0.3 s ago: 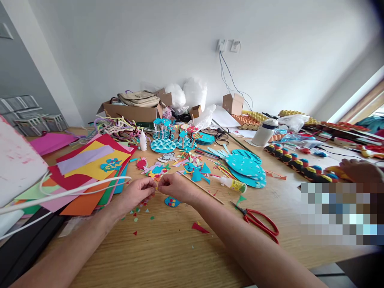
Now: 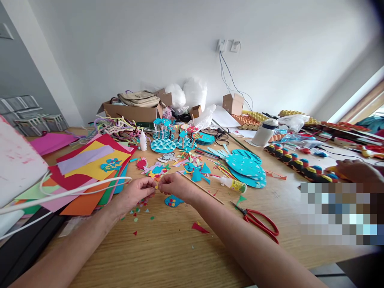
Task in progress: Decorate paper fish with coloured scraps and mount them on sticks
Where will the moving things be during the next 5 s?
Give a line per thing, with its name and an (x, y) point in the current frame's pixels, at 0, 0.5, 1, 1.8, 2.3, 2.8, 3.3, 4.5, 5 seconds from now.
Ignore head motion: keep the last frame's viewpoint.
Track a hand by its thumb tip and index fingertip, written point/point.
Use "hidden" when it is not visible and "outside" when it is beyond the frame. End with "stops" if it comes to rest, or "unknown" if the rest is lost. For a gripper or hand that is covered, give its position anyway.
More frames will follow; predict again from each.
small yellow paper dot: (157, 186) (155, 183) (155, 184) (153, 183) (167, 181) (174, 196) (174, 197) hidden hidden
left hand: (159, 190)/(157, 190) (159, 187)/(156, 189) (158, 188)/(155, 189) (155, 187)/(154, 189) (154, 187)/(151, 192) (151, 192)/(152, 197) (150, 194)/(153, 199) (153, 202)/(164, 207) (159, 197)/(162, 195)
right hand: (160, 189)/(160, 190) (157, 187)/(159, 187) (157, 187)/(158, 188) (158, 188)/(157, 190) (170, 185)/(166, 187) (179, 197)/(176, 198) (178, 198)/(176, 197) (176, 194)/(173, 197) (175, 189)/(171, 191)

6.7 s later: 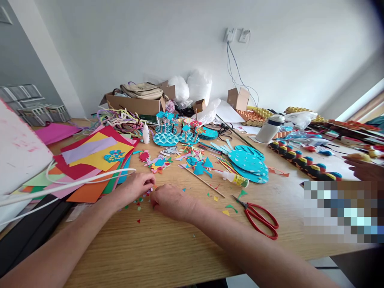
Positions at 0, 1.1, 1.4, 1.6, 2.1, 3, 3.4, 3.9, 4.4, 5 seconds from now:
left hand: (152, 185)/(153, 188) (147, 186)/(149, 189) (151, 184)/(157, 184) (150, 183)/(156, 187) (143, 184)/(146, 188) (120, 192)/(125, 193) (136, 199)/(144, 201) (139, 196)/(140, 201) (139, 195)/(139, 200) (165, 191)/(165, 193)
right hand: (156, 204)/(155, 206) (191, 178)/(187, 183) (201, 170)/(199, 173) (204, 171)/(202, 172) (201, 174)/(199, 178) (199, 177)/(197, 179) (199, 178)/(197, 181) (199, 178)/(196, 180) (198, 179)/(195, 182) (171, 193)/(169, 196)

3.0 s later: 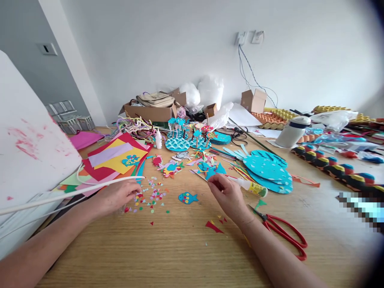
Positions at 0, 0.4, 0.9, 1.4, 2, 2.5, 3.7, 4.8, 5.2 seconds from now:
tiny coloured paper scrap: hidden hidden hidden hidden (178, 196) (191, 191) (190, 195) stops
left hand: (135, 194)/(140, 196) (150, 202)/(156, 205) (152, 199)/(153, 204) (152, 198)/(152, 203) (177, 195)/(177, 198) (177, 196)/(181, 198) (171, 203)/(180, 206) stops
right hand: (211, 183)/(208, 185) (211, 184)/(208, 187) (211, 184)/(208, 187) (210, 185)/(206, 188) (183, 198)/(180, 201) (195, 193)/(190, 196) stops

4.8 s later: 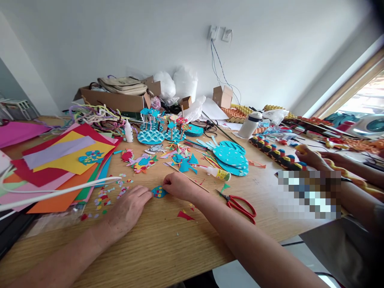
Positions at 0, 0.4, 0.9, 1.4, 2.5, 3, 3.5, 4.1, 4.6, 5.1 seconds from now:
small green paper dot: hidden hidden hidden hidden hidden hidden (130, 203) (145, 197) (150, 193) (153, 193)
left hand: (139, 198)/(152, 199) (140, 198)/(153, 200) (136, 192)/(150, 191) (88, 201)/(90, 207) (100, 209)/(102, 214) (101, 210)/(100, 216) (125, 202)/(125, 207) (140, 197)/(145, 196) (148, 193)/(151, 195) (151, 191)/(153, 195)
right hand: (166, 187)/(163, 190) (166, 188)/(163, 190) (167, 180)/(163, 183) (180, 193)/(176, 199) (183, 201)/(180, 208) (181, 204)/(178, 212) (153, 210)/(149, 213) (147, 200)/(145, 200) (154, 194)/(150, 197) (159, 193)/(154, 196)

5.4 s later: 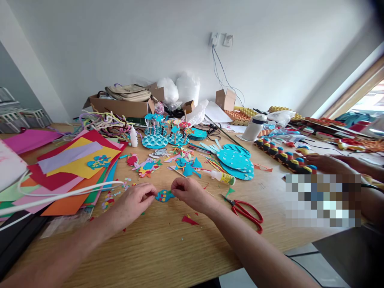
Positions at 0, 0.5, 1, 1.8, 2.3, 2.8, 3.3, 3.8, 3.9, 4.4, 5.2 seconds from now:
left hand: (154, 196)/(157, 200) (145, 203)/(156, 203) (145, 204)/(157, 204) (143, 202)/(157, 202) (143, 202)/(157, 201) (144, 203)/(157, 202) (145, 203)/(156, 204) (144, 203)/(156, 205) (144, 203)/(156, 206) (146, 204)/(156, 206) (143, 202)/(157, 203)

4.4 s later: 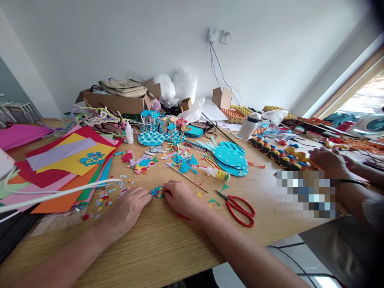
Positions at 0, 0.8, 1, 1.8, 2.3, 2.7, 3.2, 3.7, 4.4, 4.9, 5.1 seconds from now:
blue paper fish with coloured dots: (158, 192) (158, 192) (158, 192) (158, 192) (158, 192) (160, 192) (160, 193) (162, 188) (158, 175) (148, 150) (147, 150)
left hand: (142, 200)/(152, 203) (138, 199)/(153, 200) (139, 199)/(153, 199) (139, 192)/(153, 192) (147, 191)/(157, 186) (153, 189)/(158, 183) (150, 188)/(153, 183) (158, 184)/(157, 180) (152, 169)/(155, 165) (140, 148)/(143, 143) (139, 148)/(142, 143)
right hand: (166, 193)/(161, 196) (166, 193)/(161, 195) (170, 186)/(165, 188) (173, 191)/(170, 190) (172, 192)/(170, 191) (173, 194)/(170, 190) (174, 193)/(170, 190) (174, 193)/(171, 190) (179, 180)/(175, 175) (154, 150)/(154, 151) (153, 152)/(153, 151)

